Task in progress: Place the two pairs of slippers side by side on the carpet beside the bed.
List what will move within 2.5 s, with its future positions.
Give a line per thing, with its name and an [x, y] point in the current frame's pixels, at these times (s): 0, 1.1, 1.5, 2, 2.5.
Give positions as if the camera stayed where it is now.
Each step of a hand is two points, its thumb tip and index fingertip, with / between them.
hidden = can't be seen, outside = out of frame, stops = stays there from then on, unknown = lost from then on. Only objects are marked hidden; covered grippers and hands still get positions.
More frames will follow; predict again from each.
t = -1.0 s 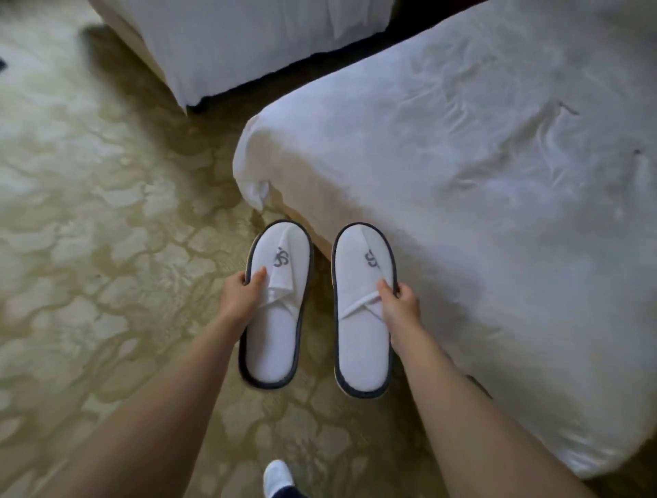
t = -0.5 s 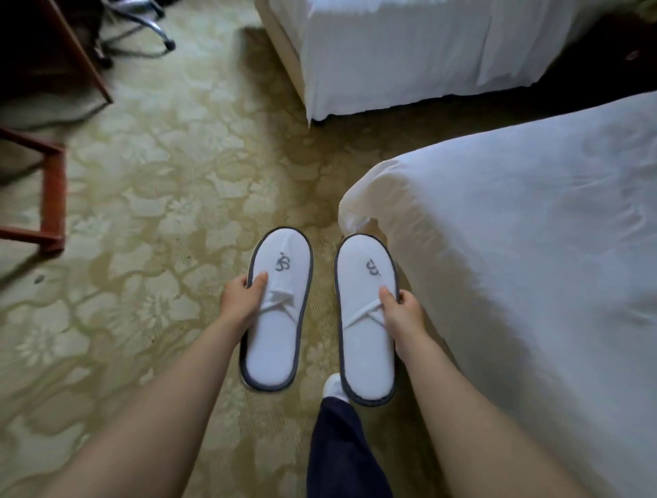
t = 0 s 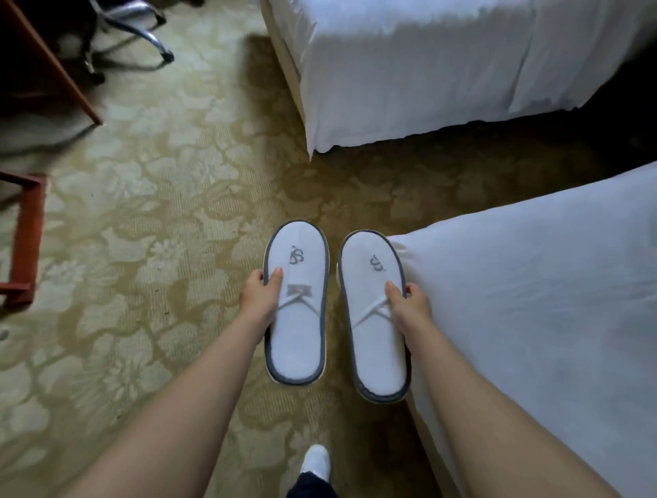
white slipper with dark trim: [297, 302] [343, 173] [349, 217] [350, 249] [347, 250]
white slipper with dark trim: [374, 315] [385, 173] [382, 220] [372, 243] [373, 248]
left hand: [277, 266]/[280, 277] [334, 164]/[334, 168] [342, 211]/[338, 212] [343, 244]/[341, 245] [338, 246]/[331, 249]
right hand: [388, 281]/[389, 286] [395, 156]/[396, 161] [388, 209]/[390, 210] [378, 233]/[381, 233] [381, 242]/[391, 241]

